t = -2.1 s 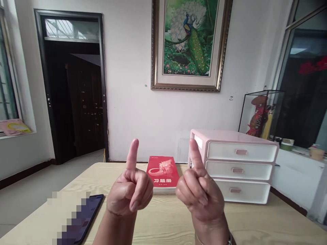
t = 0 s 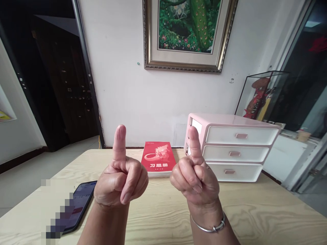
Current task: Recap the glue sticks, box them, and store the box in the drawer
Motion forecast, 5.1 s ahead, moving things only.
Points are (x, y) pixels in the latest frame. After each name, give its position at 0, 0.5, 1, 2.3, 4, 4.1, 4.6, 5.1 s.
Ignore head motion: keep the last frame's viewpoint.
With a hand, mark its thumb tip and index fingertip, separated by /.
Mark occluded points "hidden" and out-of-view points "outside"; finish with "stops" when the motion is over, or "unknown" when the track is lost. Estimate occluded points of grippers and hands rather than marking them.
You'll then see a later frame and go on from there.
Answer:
white bottom drawer with pink handle: (230, 172) (230, 172) (230, 172) (234, 180) (254, 203) stops
clear plastic box: hidden hidden hidden hidden (220, 177) (221, 173) (233, 170) (177, 243)
left hand: (136, 181)/(123, 128) (134, 185)/(121, 129) (141, 191)/(144, 150) (150, 202)/(152, 209) (148, 204)/(152, 208) stops
right hand: (192, 164)/(187, 128) (194, 167)/(185, 130) (202, 188)/(190, 152) (230, 178)/(231, 181) (224, 180)/(220, 166) (232, 183)/(223, 166) (249, 186)/(231, 164) outside/(172, 236)

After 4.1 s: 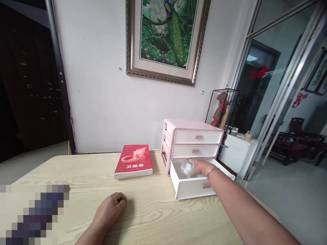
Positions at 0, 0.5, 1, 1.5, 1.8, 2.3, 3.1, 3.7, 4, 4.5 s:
white bottom drawer with pink handle: (203, 185) (203, 185) (203, 185) (203, 185) (195, 171) (192, 167) stops
clear plastic box: (188, 168) (192, 163) (146, 229) (150, 226) stops
left hand: (121, 201)/(125, 204) (121, 201)/(125, 203) (120, 202)/(124, 204) (121, 204)/(126, 207) (121, 204)/(126, 206) (121, 202)/(126, 204) outside/(142, 217) outside/(147, 215) stops
right hand: (192, 174)/(188, 162) (198, 172)/(189, 158) outside/(140, 220) (194, 184)/(197, 185) (186, 172)/(188, 172) (183, 167)/(185, 166) (170, 238)/(167, 227) (164, 240)/outside (162, 233)/(161, 242) (161, 230)/(156, 243)

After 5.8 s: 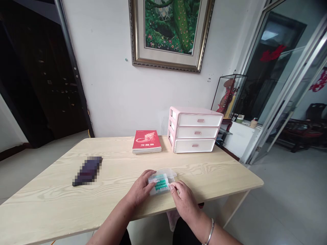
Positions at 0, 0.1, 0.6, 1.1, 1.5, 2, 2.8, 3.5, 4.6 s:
green and white glue stick: (161, 184) (160, 184) (159, 184) (159, 181) (148, 175) (148, 177) (147, 165) (147, 157) (147, 157)
green and white glue stick: (160, 180) (160, 178) (159, 178) (159, 178) (159, 178) (158, 180) (161, 178) (137, 168) (144, 163)
left hand: (156, 181)/(157, 173) (155, 173)/(156, 170) (147, 174)/(145, 173) (159, 185)/(162, 179) (152, 178)/(150, 173) (152, 179)/(151, 174) unknown
right hand: (172, 185)/(169, 189) (173, 183)/(169, 183) (169, 181)/(166, 178) (164, 177)/(161, 175) (169, 175)/(166, 172) (162, 183)/(162, 181) (165, 178)/(164, 177) (164, 178)/(160, 174) (162, 191)/(161, 187)

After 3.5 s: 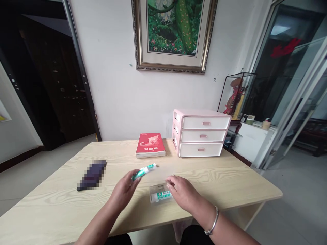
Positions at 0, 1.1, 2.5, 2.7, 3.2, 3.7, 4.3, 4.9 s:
clear plastic box: (162, 191) (162, 191) (162, 191) (161, 189) (186, 178) (197, 172) stops
green and white glue stick: (140, 174) (147, 167) (145, 163) (148, 164) stops
green and white glue stick: (162, 195) (159, 195) (153, 165) stops
left hand: (141, 177)/(142, 173) (147, 170)/(149, 162) (144, 163)/(148, 163) (145, 163)/(148, 163) (144, 164)/(147, 164) (143, 165)/(144, 164) (142, 162)/(144, 162) (145, 164)/(145, 166)
right hand: (167, 185)/(163, 180) (166, 199)/(164, 194) (176, 170)/(170, 167) (175, 182)/(170, 170) (193, 165)/(190, 166) (213, 164)/(211, 156) (161, 159)/(157, 157) (160, 165)/(156, 160)

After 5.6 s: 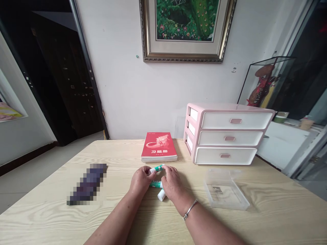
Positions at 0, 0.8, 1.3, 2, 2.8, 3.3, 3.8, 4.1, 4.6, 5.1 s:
green and white glue stick: (157, 169) (153, 169) (160, 181) (154, 166) (158, 168) (163, 163) stops
green and white glue stick: (156, 184) (156, 184) (156, 184) (156, 184) (156, 184) (155, 190) (152, 181) (151, 173) (162, 174) (159, 168)
white glue stick cap: hidden hidden hidden (177, 163) (177, 168) (179, 171) (178, 171) hidden hidden hidden
left hand: (155, 171)/(153, 173) (157, 170)/(157, 163) (165, 184)/(165, 179) (156, 169)/(157, 165) (157, 176)/(159, 169) (156, 194)/(159, 183) (153, 186)/(154, 182) (155, 174)/(153, 174) (163, 167)/(164, 165) (157, 163)/(158, 159)
right hand: (167, 177)/(162, 167) (162, 174)/(157, 167) (164, 168)/(161, 173) (176, 162)/(174, 162) (177, 169)/(177, 164) (180, 174)/(177, 169) (179, 173)/(177, 169) (176, 167)/(175, 165) (170, 162)/(165, 168) (168, 162)/(162, 172)

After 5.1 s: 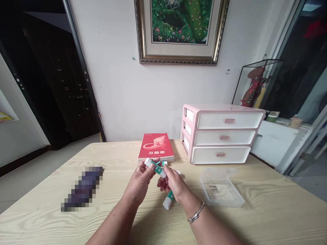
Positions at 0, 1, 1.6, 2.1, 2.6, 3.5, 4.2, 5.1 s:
green and white glue stick: (156, 168) (163, 186) (159, 172) (160, 170) (158, 167) stops
green and white glue stick: (169, 199) (169, 199) (169, 199) (169, 199) (169, 199) (164, 175) (166, 180) (157, 178)
white glue stick cap: hidden hidden (180, 168) (181, 172) hidden hidden hidden (181, 177)
left hand: (154, 164)/(155, 160) (169, 179)/(168, 190) (160, 175)/(160, 174) (156, 172)/(161, 166) (166, 181)/(163, 180) (167, 178)/(164, 169) (168, 182)/(169, 176) (161, 178)/(162, 186)
right hand: (165, 163)/(159, 173) (168, 171)/(163, 170) (180, 163)/(180, 159) (185, 175)/(181, 171) (185, 173)/(181, 167) (167, 164)/(166, 171) (167, 165)/(166, 173) (183, 161)/(177, 161)

